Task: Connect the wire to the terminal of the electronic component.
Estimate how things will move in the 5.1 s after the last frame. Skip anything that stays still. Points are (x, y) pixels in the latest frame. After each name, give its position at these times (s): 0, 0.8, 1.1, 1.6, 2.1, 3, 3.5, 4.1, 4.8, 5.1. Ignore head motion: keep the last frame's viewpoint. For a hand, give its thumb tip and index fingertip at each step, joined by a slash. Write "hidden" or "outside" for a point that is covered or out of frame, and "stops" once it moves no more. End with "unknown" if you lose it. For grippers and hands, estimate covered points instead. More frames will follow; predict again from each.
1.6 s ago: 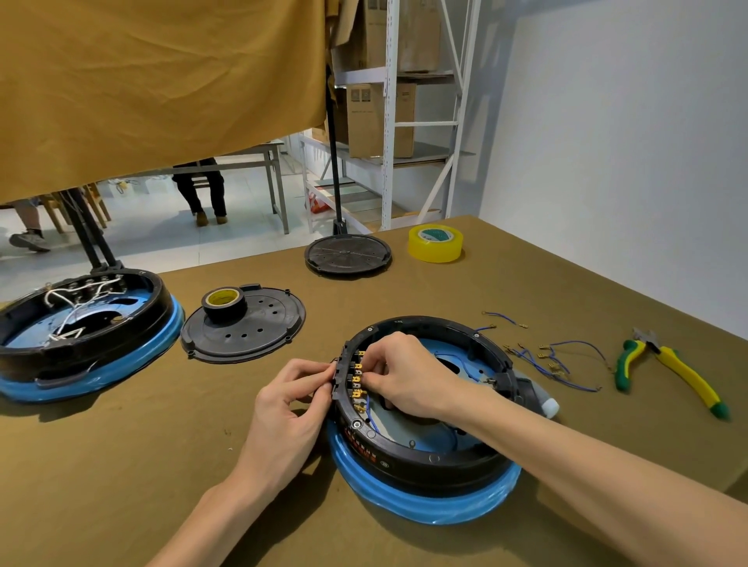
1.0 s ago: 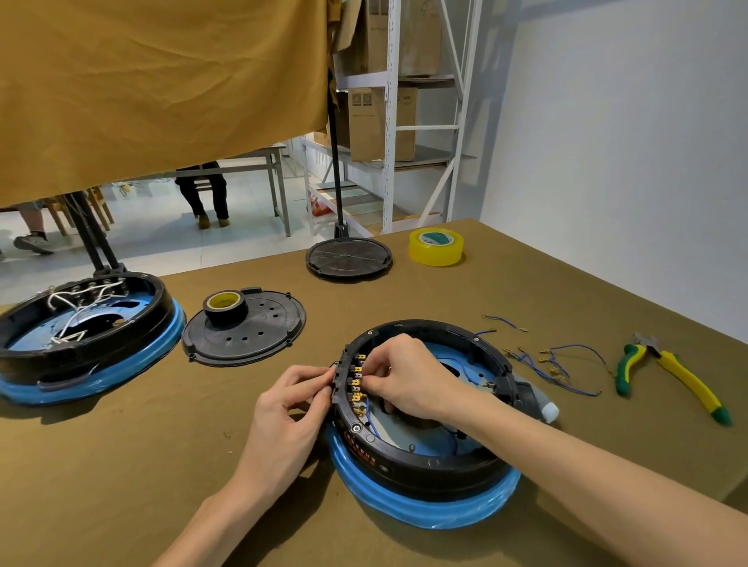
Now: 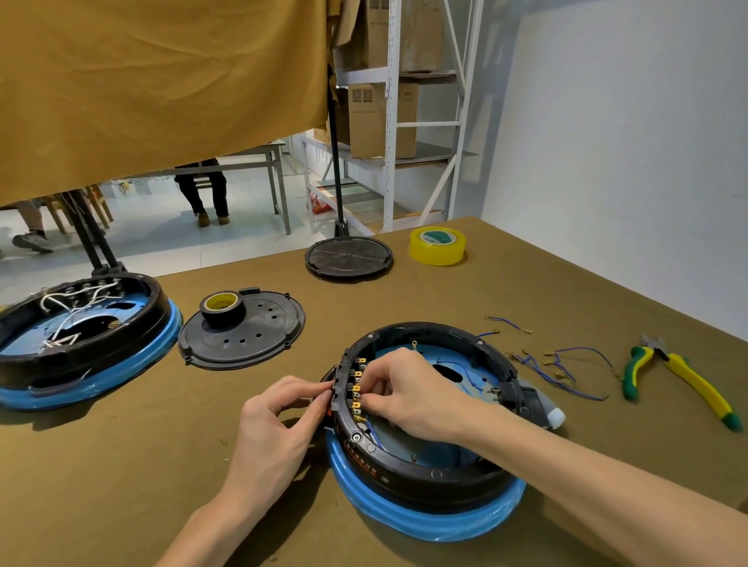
left hand: (325, 399)/(335, 383) (326, 400)/(336, 385) (328, 397)/(339, 382) (328, 396)/(338, 382) (329, 397)/(340, 381) (326, 392)/(344, 357) stops
right hand: (358, 395)/(354, 402) (357, 398)/(356, 404) (367, 393)/(370, 390) (366, 418)/(374, 384) (371, 416)/(375, 381) (385, 370)/(388, 382) (388, 369)/(381, 374) (379, 370)/(376, 374) (374, 368)/(387, 371) (374, 369)/(377, 374)

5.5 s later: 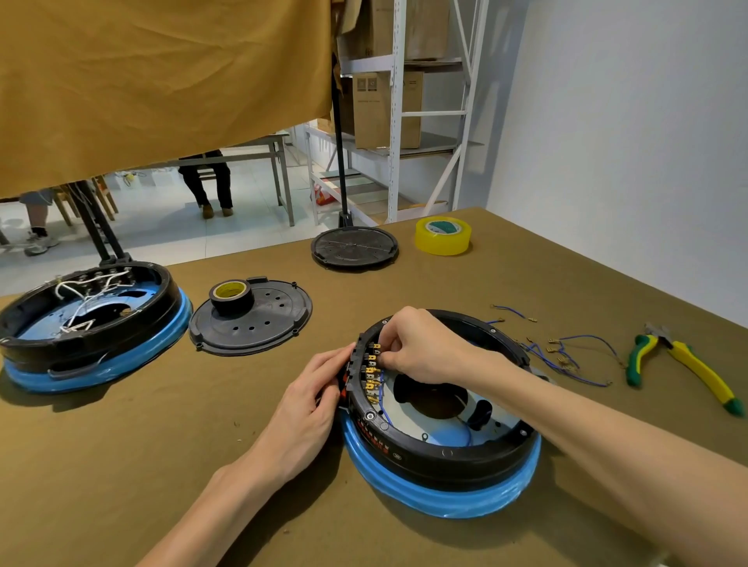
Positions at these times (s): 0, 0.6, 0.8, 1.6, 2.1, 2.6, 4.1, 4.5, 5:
thin blue wire with ring terminal: hidden hidden hidden (382, 355) (380, 354) (392, 360) (415, 325) stops
right hand: (379, 354)/(382, 360) (378, 352)/(378, 355) (379, 353)/(381, 361) (379, 353)/(384, 362) (378, 356)/(381, 363) (386, 364)/(382, 352) (373, 376)/(372, 385) (374, 381)/(372, 387) (370, 393)/(369, 403)

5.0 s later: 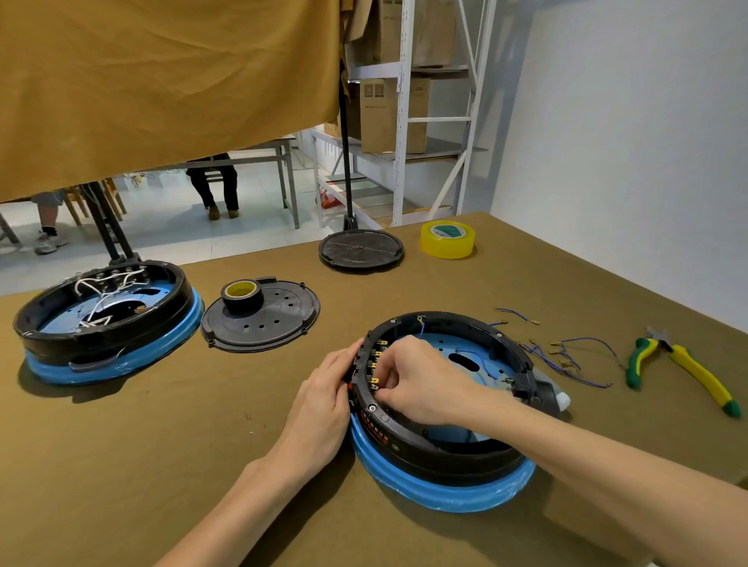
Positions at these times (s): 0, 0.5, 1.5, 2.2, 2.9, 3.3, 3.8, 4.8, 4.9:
long blue wire with brass connectors: (391, 411) (391, 411) (391, 411) (404, 415) (419, 382) (425, 375) (419, 362) (498, 337) (500, 336)
thin blue wire with ring terminal: (421, 326) (415, 347) (416, 361) (422, 360) (422, 360) (422, 360) (422, 360) hidden hidden
left hand: (344, 375)/(365, 338) (341, 375)/(367, 339) (342, 376)/(368, 340) (343, 374)/(372, 341) (342, 375)/(366, 339) (343, 374)/(366, 340) (341, 373)/(365, 340) (497, 340)/(511, 335) (497, 340)/(511, 334)
right hand: (376, 390)/(376, 399) (426, 329)/(416, 322) (427, 351)/(427, 349) (409, 416)/(422, 431) (433, 370)/(418, 353) (439, 369)/(462, 399) (423, 352)/(432, 379) (528, 329)/(506, 326) (529, 331)/(510, 326)

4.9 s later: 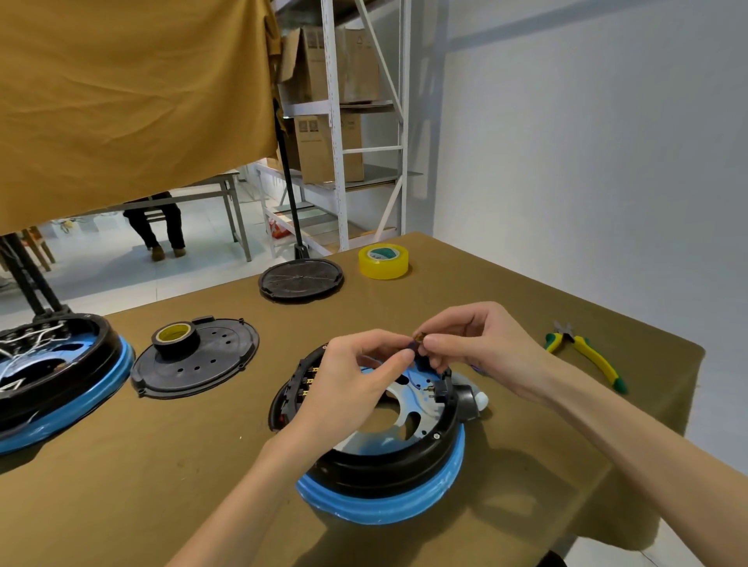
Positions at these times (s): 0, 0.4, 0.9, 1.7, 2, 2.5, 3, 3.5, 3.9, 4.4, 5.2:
yellow and green pliers: (576, 348) (576, 348) (576, 348) (576, 348) (576, 348) (576, 348) (576, 348) (576, 348) (576, 348) (576, 348) (544, 357)
long blue wire with brass connectors: (414, 348) (417, 353) (409, 345) (396, 393) (391, 391) (419, 394) (383, 425) (372, 423) (380, 428) (425, 385) (427, 373)
left hand: (406, 353)/(417, 346) (412, 361)/(427, 350) (408, 351)/(418, 340) (423, 395)/(425, 400) (419, 384)/(421, 391) (423, 389)/(423, 404) (430, 392)/(424, 403) (418, 389)/(417, 409) (425, 387)/(425, 402) (429, 380)/(424, 394) (428, 371)/(425, 377)
right hand: (428, 341)/(414, 338) (427, 348)/(423, 346) (436, 340)/(433, 338) (431, 360)/(425, 356) (430, 359)/(425, 356) (433, 360)/(426, 355) (434, 359)/(426, 355) (432, 357)/(424, 352) (432, 357)/(425, 354) (453, 335)/(449, 333) (521, 348)/(547, 339)

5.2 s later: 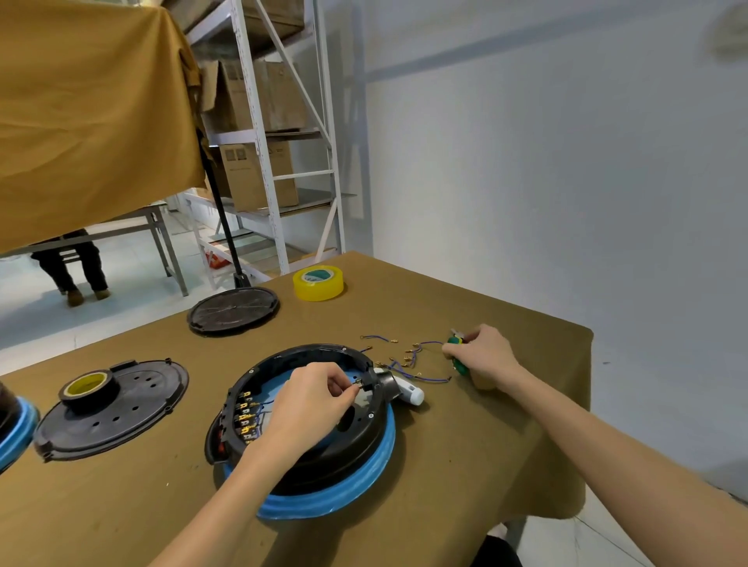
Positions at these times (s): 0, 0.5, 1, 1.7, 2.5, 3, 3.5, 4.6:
yellow and green pliers: (462, 355) (389, 348) (358, 367) (364, 332) (325, 346) (310, 367) (277, 372) (243, 366)
long blue wire with brass connectors: (354, 386) (332, 399) (337, 396) (343, 391) stops
left hand: (357, 384)/(353, 390) (330, 349)/(335, 341) (356, 384)/(361, 341) (344, 385)/(340, 375) (342, 387)/(354, 391) stops
right hand: (443, 351)/(466, 339) (385, 334)/(372, 351) (356, 315)/(346, 375) (369, 331)/(357, 293) (359, 340)/(353, 296) (364, 348)/(366, 314) (354, 341)/(351, 310) (346, 325)/(338, 293)

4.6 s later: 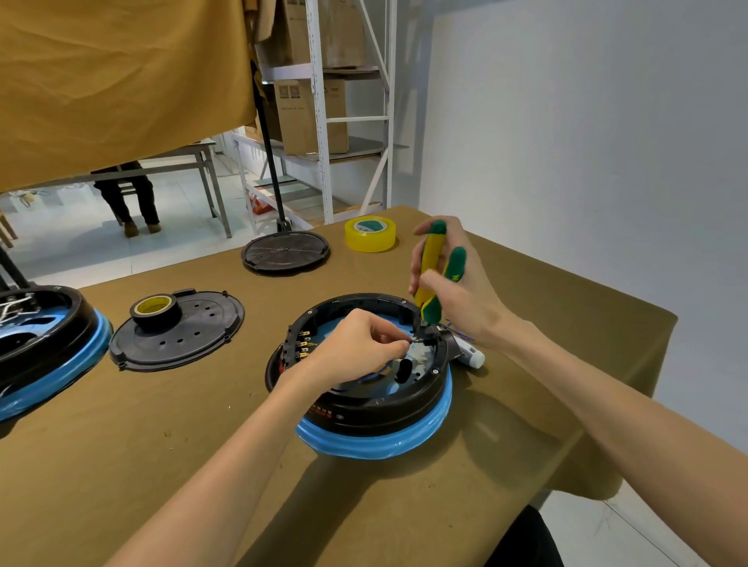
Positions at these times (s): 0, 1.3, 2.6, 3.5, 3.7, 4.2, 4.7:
black and blue round housing with brass terminals: (366, 373) (366, 373) (365, 373) (365, 374) (365, 374) (366, 375) (378, 383)
yellow and green pliers: (436, 281) (477, 325) (515, 317) (526, 306) stops
long blue wire with brass connectors: (408, 341) (420, 338) (380, 371) stops
curved blue wire with brass connectors: hidden (501, 307) (501, 307) (474, 261) (483, 242) (379, 326) (343, 328)
left hand: (406, 339)/(414, 346) (415, 337)/(411, 342) (344, 330)/(330, 303) (337, 327)/(330, 302) (336, 326)/(331, 302) (284, 325)/(297, 310) (298, 325)/(313, 309)
right hand: (420, 275)/(416, 239) (421, 319)/(421, 299) (473, 316)/(511, 283) (461, 269)/(455, 270) (465, 252)/(461, 249) (392, 306)/(375, 305) (353, 308)/(347, 314)

